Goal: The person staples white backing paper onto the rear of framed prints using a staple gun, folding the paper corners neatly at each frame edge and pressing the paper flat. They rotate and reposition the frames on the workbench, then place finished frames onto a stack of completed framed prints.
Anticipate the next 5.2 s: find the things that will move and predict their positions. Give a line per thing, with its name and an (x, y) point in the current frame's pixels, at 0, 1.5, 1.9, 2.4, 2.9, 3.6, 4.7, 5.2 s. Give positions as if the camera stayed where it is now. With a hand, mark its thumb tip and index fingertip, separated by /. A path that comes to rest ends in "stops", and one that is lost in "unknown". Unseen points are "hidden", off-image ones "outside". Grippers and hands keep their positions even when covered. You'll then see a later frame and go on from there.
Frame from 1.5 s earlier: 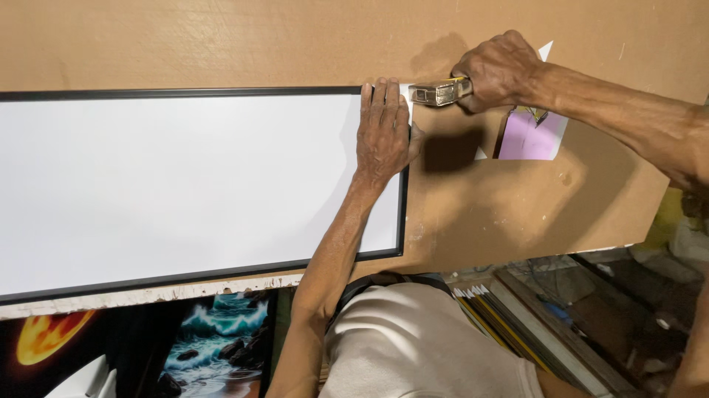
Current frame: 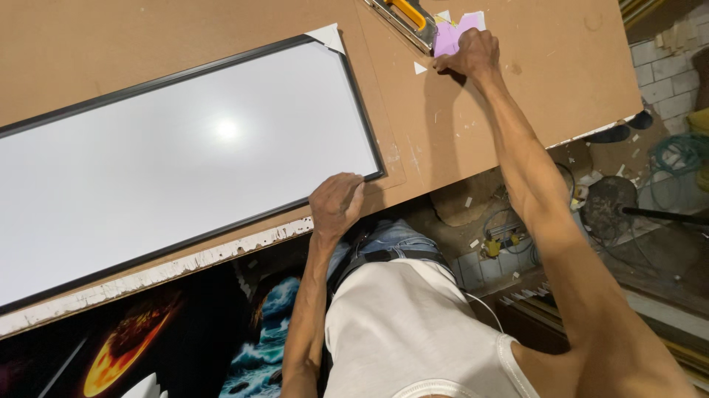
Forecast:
pink and white notched corner paper: (456, 35) (426, 172) (392, 166) (379, 166) (378, 165) (378, 164) (371, 158) (375, 157)
left hand: (360, 184)/(359, 180) (422, 187)/(421, 166) (399, 199)/(393, 187) (371, 194)/(365, 184) (372, 191)/(367, 185) (372, 192)/(367, 184) (369, 168)/(367, 165) (370, 164)/(368, 162)
right hand: (428, 65)/(460, 57) (429, 154)/(421, 143) (406, 153)/(402, 147) (385, 148)/(382, 143) (383, 149)/(380, 142) (383, 148)/(379, 141) (371, 151)/(376, 148) (380, 168)/(376, 149)

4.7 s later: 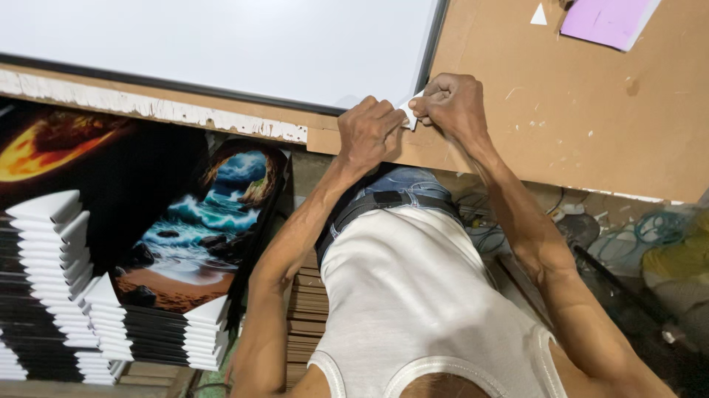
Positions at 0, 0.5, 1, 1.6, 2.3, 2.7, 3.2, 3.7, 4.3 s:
long black-framed print with white back: (233, 44) (233, 44) (233, 44) (233, 44) (233, 44) (233, 44) (233, 44) (233, 44) outside
metal staple gun with yellow grip: outside outside outside outside (498, 68) (449, 172) (447, 164) (518, 102) (461, 123)
pink and white notched corner paper: (410, 112) (414, 112) (419, 111) (414, 117) (417, 121) (424, 122) (424, 119) (417, 107) (428, 115)
left hand: (400, 121)/(400, 118) (404, 118)/(403, 113) (404, 129)/(422, 121) (399, 133)/(400, 131) (403, 132)/(391, 131) (404, 137)/(395, 133) (405, 131)/(394, 133) (390, 111)/(395, 100) (237, 100)/(205, 87)
right hand: (413, 101)/(421, 100) (412, 127)/(420, 101) (422, 128)/(423, 122) (637, 122)/(646, 112) (497, 128)/(509, 87) (457, 212)/(464, 171) (441, 187)/(456, 172) (508, 103)/(545, 80) (462, 7)/outside

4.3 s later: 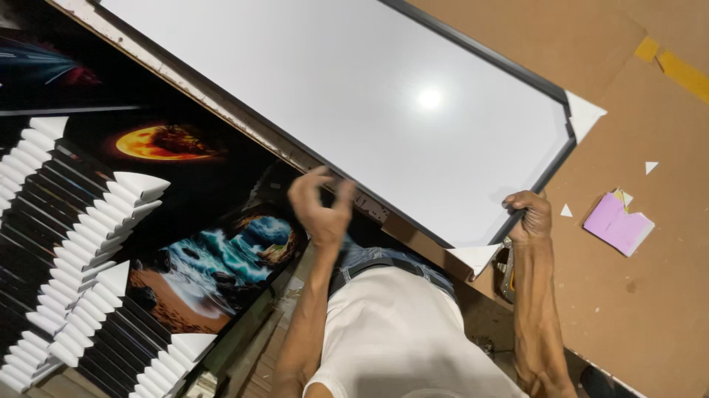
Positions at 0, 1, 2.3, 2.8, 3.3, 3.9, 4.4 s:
long black-framed print with white back: (354, 94) (324, 20) (301, 103) stops
pink and white notched corner paper: (476, 258) hidden (109, 6) stops
pink and white notched corner paper: hidden hidden (599, 227) (602, 234) (597, 242) (560, 239) (499, 196)
left hand: (362, 191)/(341, 174) outside (421, 80)/(418, 68) (439, 129)/(435, 125) (463, 165)/(458, 159) (499, 216)/(506, 207) (487, 183)/(485, 181)

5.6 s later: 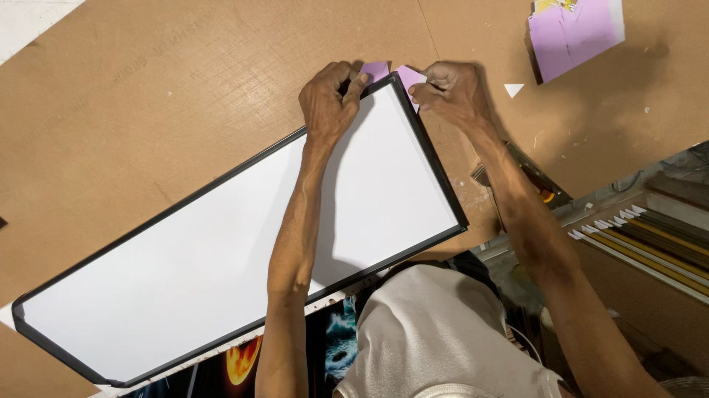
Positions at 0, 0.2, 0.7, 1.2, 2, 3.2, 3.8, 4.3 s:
metal staple gun with yellow grip: (534, 182) (534, 182) (534, 182) (534, 182) (534, 182) (542, 144) (509, 73) (447, 45)
pink and white notched corner paper: (393, 75) (392, 75) (395, 77) (399, 80) (400, 73) (399, 66) (413, 66) (410, 75)
left hand: (366, 75)/(359, 83) (371, 78)/(364, 83) (386, 94)/(379, 66) (391, 88)/(390, 66) (423, 88)/(394, 68) (417, 81)/(395, 61) (430, 85)/(412, 66) (429, 97)/(415, 77)
right hand: (415, 89)/(418, 92) (413, 92)/(415, 95) (405, 97)/(409, 94) (415, 92)/(411, 81) (416, 81)/(420, 59) (572, 134)/(553, 125) (571, 86)/(538, 64) (509, 10)/(494, 8)

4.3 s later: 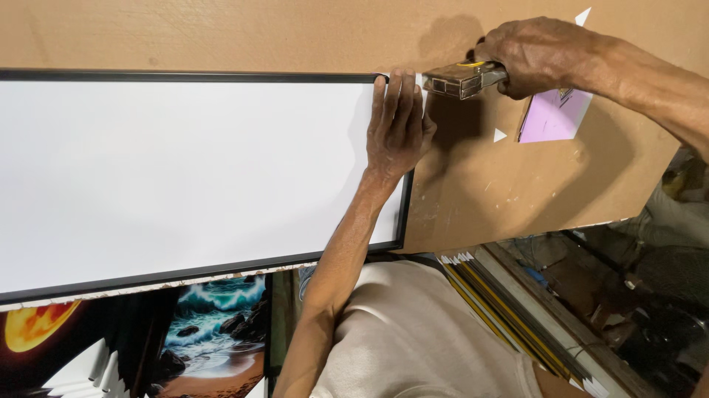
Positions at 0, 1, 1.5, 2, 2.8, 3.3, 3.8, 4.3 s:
metal staple gun with yellow grip: (465, 78) (509, 127) (504, 180) stops
pink and white notched corner paper: (418, 84) (413, 69) (407, 43) (407, 43) hidden hidden hidden hidden
pink and white notched corner paper: hidden hidden (542, 84) (573, 101) (428, 232) (385, 199) stops
left hand: (416, 113)/(415, 87) (410, 89)/(403, 62) (411, 50)/(402, 16) (369, 142)/(363, 124) (406, 288)/(405, 262) (370, 234)/(374, 224) (362, 220)/(366, 211) (362, 222)/(368, 215)
right hand: (509, 79)/(499, 69) (485, 127)/(488, 122) (502, 102)/(585, 76) (539, 111)/(613, 90) (442, 222)/(442, 202) (406, 196)/(403, 188) (398, 187)/(396, 175) (398, 184)/(393, 171)

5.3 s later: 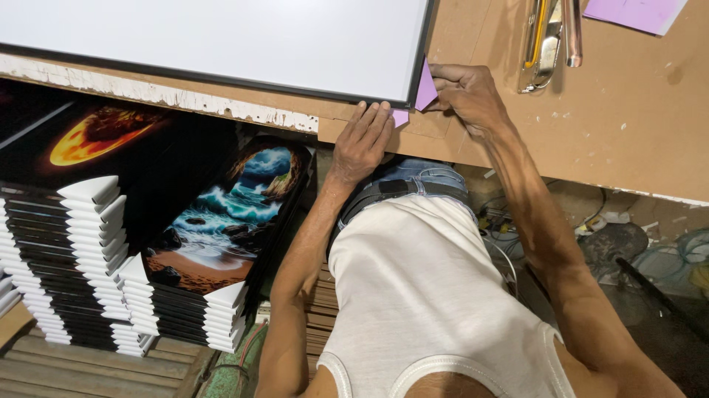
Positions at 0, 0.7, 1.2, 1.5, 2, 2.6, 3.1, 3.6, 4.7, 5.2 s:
long black-framed print with white back: (233, 42) (233, 42) (233, 42) (233, 42) (233, 42) (233, 42) (233, 42) (233, 42) outside outside
metal staple gun with yellow grip: (549, 42) (549, 42) (549, 42) (549, 42) (549, 42) (525, 89) (452, 160) (448, 151) hidden (484, 153)
pink and white notched corner paper: (417, 97) (415, 101) (418, 102) (423, 106) (418, 106) (417, 118) (436, 122) (439, 118) (444, 66) hidden
left hand: (389, 128)/(391, 116) (405, 108)/(403, 108) (411, 111)/(410, 110) (412, 111)/(413, 109) (394, 126)/(412, 118) (390, 130)/(405, 125) (406, 135)/(425, 133) (409, 133)/(430, 130) (386, 102)/(361, 76) (211, 107)/(213, 77)
right hand: (436, 94)/(423, 71) (423, 93)/(427, 88) (425, 108)/(430, 102) (423, 121)/(430, 114) (447, 110)/(451, 102) (515, 138)/(526, 126) (462, 201)/(470, 163) (452, 180)/(462, 170) outside unknown

